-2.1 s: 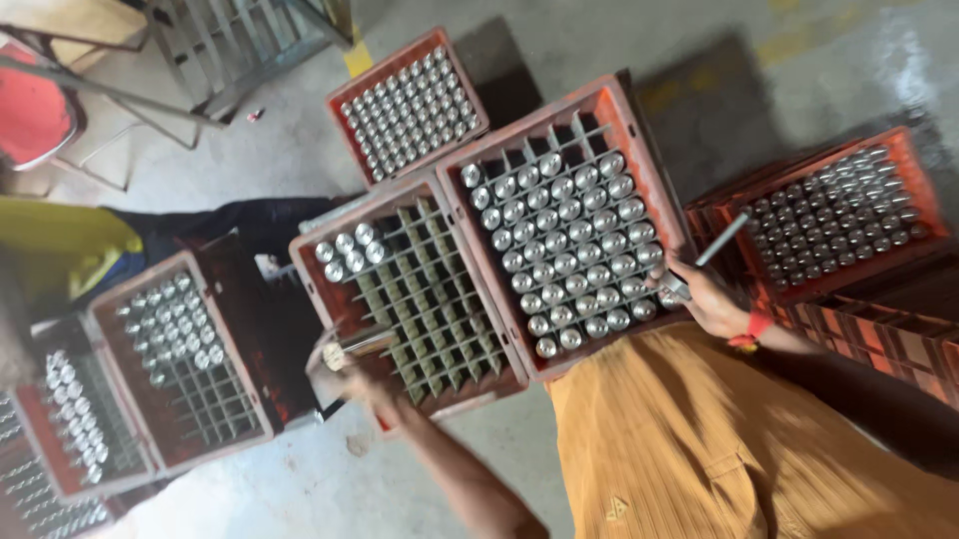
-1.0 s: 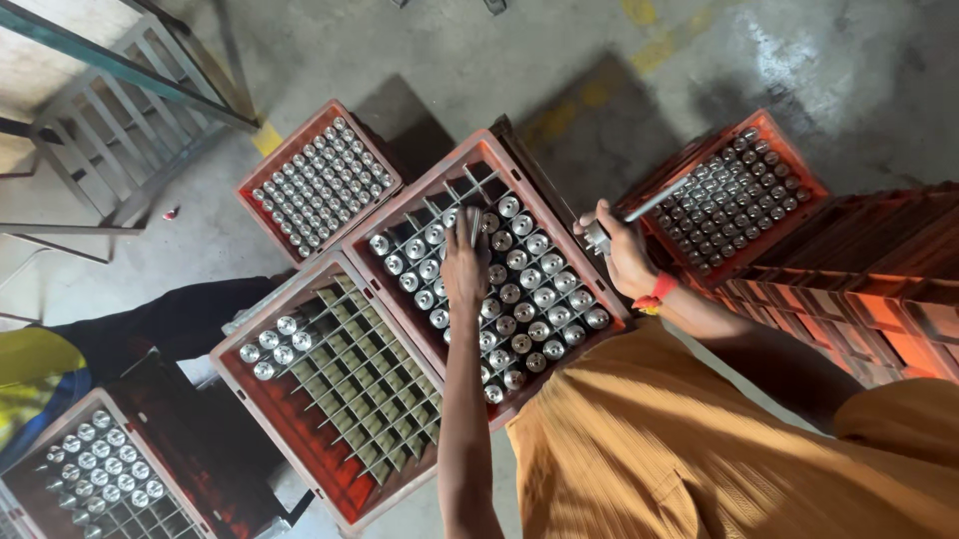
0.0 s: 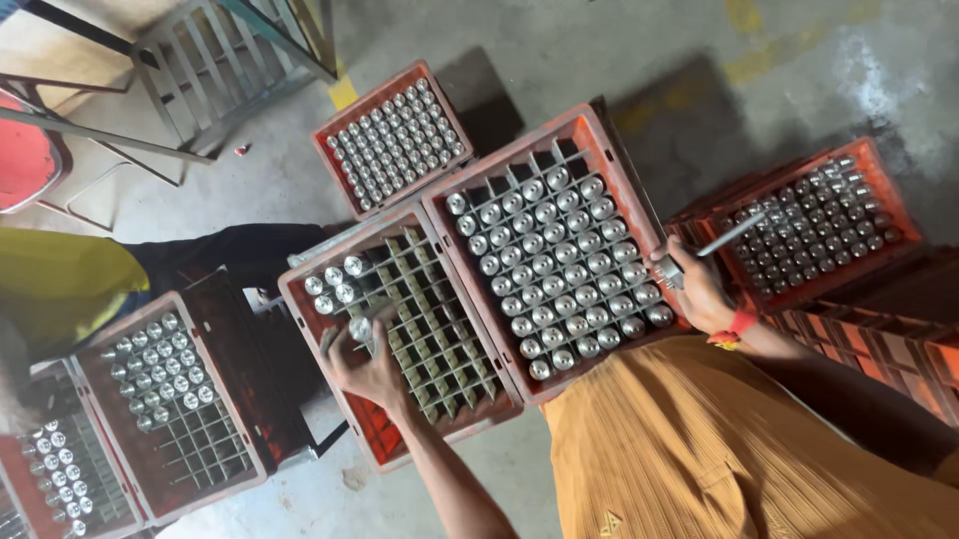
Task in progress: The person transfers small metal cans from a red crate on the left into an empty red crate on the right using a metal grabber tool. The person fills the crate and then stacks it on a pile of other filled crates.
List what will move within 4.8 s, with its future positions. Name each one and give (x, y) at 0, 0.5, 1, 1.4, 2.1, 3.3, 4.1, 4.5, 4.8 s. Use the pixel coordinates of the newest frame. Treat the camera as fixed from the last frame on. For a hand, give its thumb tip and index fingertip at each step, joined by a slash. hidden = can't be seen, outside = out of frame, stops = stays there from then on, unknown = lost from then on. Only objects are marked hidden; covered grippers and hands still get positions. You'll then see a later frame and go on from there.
metal rod tool: (707, 249) (613, 279) (694, 216) (692, 242) (702, 262) (705, 214) (674, 256) (628, 275) (616, 276)
small silver can: (361, 328) (578, 333) (561, 252) (579, 167) stops
small silver can: (354, 265) (354, 265) (354, 265) (354, 265) (352, 278) (491, 220) (479, 192) stops
small silver can: (345, 293) (345, 293) (345, 293) (345, 293) (345, 293) (345, 293) (345, 298) (453, 332) (586, 332)
left hand: (377, 317)/(347, 320) (599, 343)/(586, 327) (578, 259)/(546, 235) (558, 203)/(558, 180) (371, 271)/(340, 274) (497, 225)/(471, 197) (360, 284)/(335, 288) (468, 318)/(463, 317) (601, 337)/(580, 308)
right hand: (671, 237)/(657, 253) (577, 282)/(572, 306) (664, 200)/(646, 219) (665, 227)/(647, 245) (667, 256)/(657, 271) (671, 201)/(653, 222) (642, 253)/(631, 272) (597, 280)/(589, 302) (578, 282)/(571, 300)

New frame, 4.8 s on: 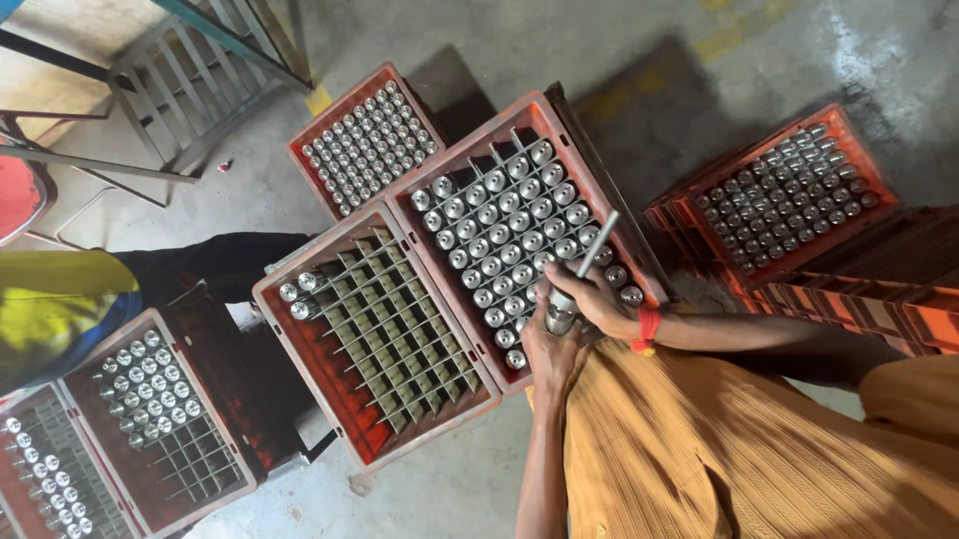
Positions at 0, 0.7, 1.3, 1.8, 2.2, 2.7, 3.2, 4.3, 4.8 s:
metal rod tool: (587, 260) (646, 213) (653, 246) (616, 258) (594, 268) (662, 194) (671, 232) (581, 253) (658, 191)
small silver can: (557, 319) (466, 185) (464, 172) stops
small silver can: (300, 310) (300, 310) (307, 313) (406, 328) (564, 318) (495, 208) (484, 159) stops
small silver can: (307, 280) (307, 280) (307, 280) (307, 280) (307, 280) (307, 280) (307, 280) (548, 313) (533, 245)
left hand: (578, 323)/(556, 296) (466, 215)/(462, 166) (324, 299)/(294, 308) (435, 313)/(435, 313) (588, 324)/(574, 309) (514, 209)/(478, 193) (394, 264)/(366, 251) (561, 313)/(548, 299) (554, 249)/(522, 228)
right hand: (550, 270)/(545, 288) (616, 207)/(603, 225) (620, 249)/(611, 268) (586, 262)/(582, 286) (559, 273)/(556, 295) (627, 184)/(611, 204) (638, 230)/(626, 245) (548, 260)/(543, 283) (622, 184)/(606, 211)

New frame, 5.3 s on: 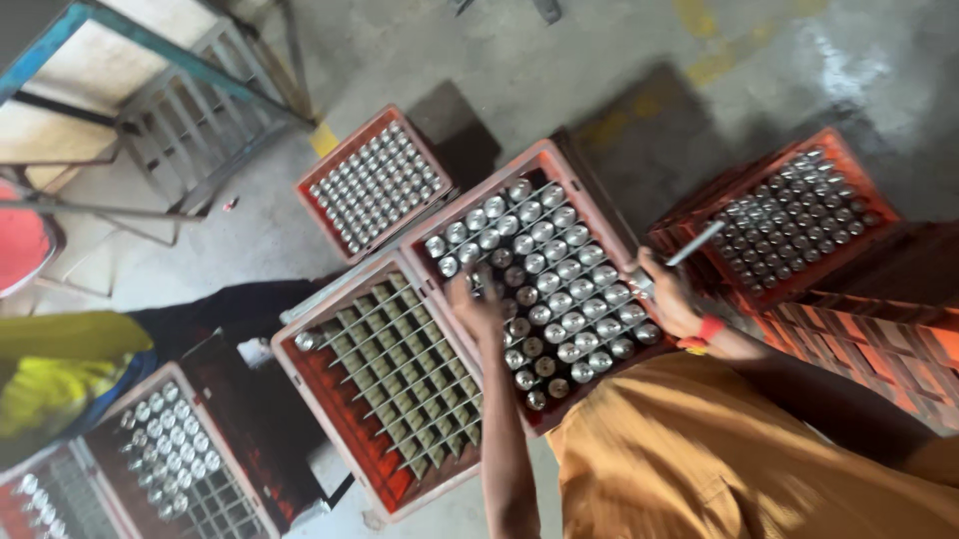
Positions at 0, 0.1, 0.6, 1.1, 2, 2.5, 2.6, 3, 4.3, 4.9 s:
red crate of metal cans: (536, 284) (536, 284) (536, 284) (536, 284) (536, 284) (536, 284) (536, 284) (536, 284) (637, 318) (639, 345)
metal rod tool: (674, 259) (688, 260) (690, 256) (621, 287) (706, 230) (709, 297) (693, 310) (664, 396) (686, 238) (714, 300)
small silver can: (306, 341) (306, 341) (313, 343) (489, 375) (520, 233) (541, 172) (541, 172) (541, 172) hidden hidden
small dark metal ring: (478, 280) hidden hidden hidden hidden (485, 311) hidden hidden hidden hidden
left hand: (482, 263)/(471, 256) (404, 293)/(379, 292) (318, 333)/(288, 339) (519, 356)/(512, 364) (537, 236)/(503, 213) (489, 298)/(469, 288) (483, 337)/(460, 320) (620, 405)/(583, 361) (518, 380)/(511, 382) (529, 447)/(539, 446)
right hand: (644, 249)/(633, 267) (652, 255)/(643, 275) (656, 255)/(647, 274) (588, 296)/(586, 322) (672, 211)/(655, 229) (677, 281)/(659, 293) (654, 307)/(641, 312) (622, 389)/(628, 394) (690, 262)/(702, 244) (716, 317)/(743, 311)

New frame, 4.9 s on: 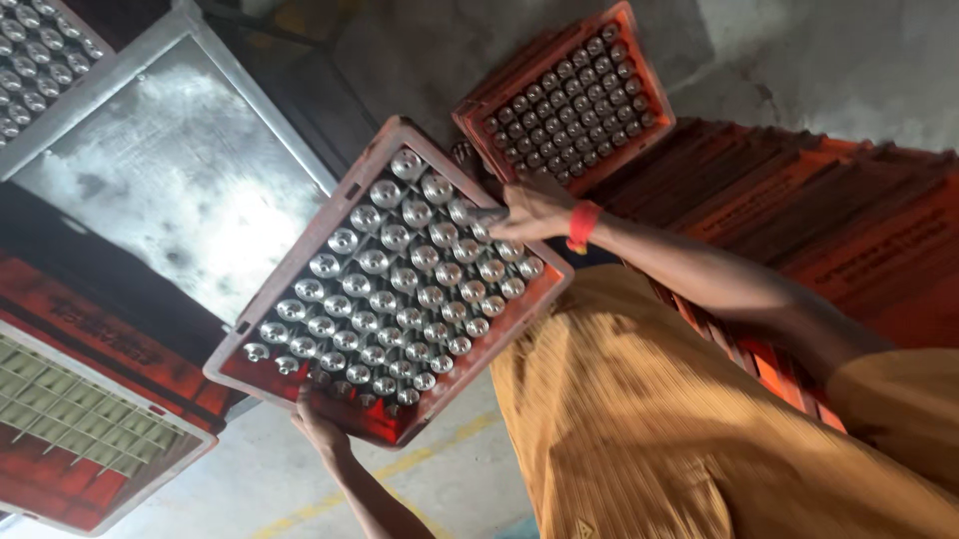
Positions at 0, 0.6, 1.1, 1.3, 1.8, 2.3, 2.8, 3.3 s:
red crate of metal cans: (390, 284) (484, 257) (588, 125) (592, 129) (587, 126) (596, 116) stops
metal rod tool: (487, 214) (604, 196) (640, 143) (652, 125) (689, 69) (535, 220) (587, 286) (457, 266)
small dark metal ring: hidden hidden hidden hidden hidden (444, 315) (454, 412) (398, 422)
left hand: (298, 382)/(316, 373) (434, 365)/(419, 354) (525, 185)/(510, 184) (522, 188)/(514, 191) (532, 189)/(487, 193) (443, 290)/(447, 285) (451, 396)/(451, 390) (389, 403)/(388, 403)
right hand: (486, 236)/(517, 225) (572, 204)/(591, 192) (654, 95)/(668, 76) (670, 113)/(686, 93) (656, 68)/(682, 58) (510, 239)/(524, 238) (546, 292)/(548, 296) (398, 267)/(411, 287)

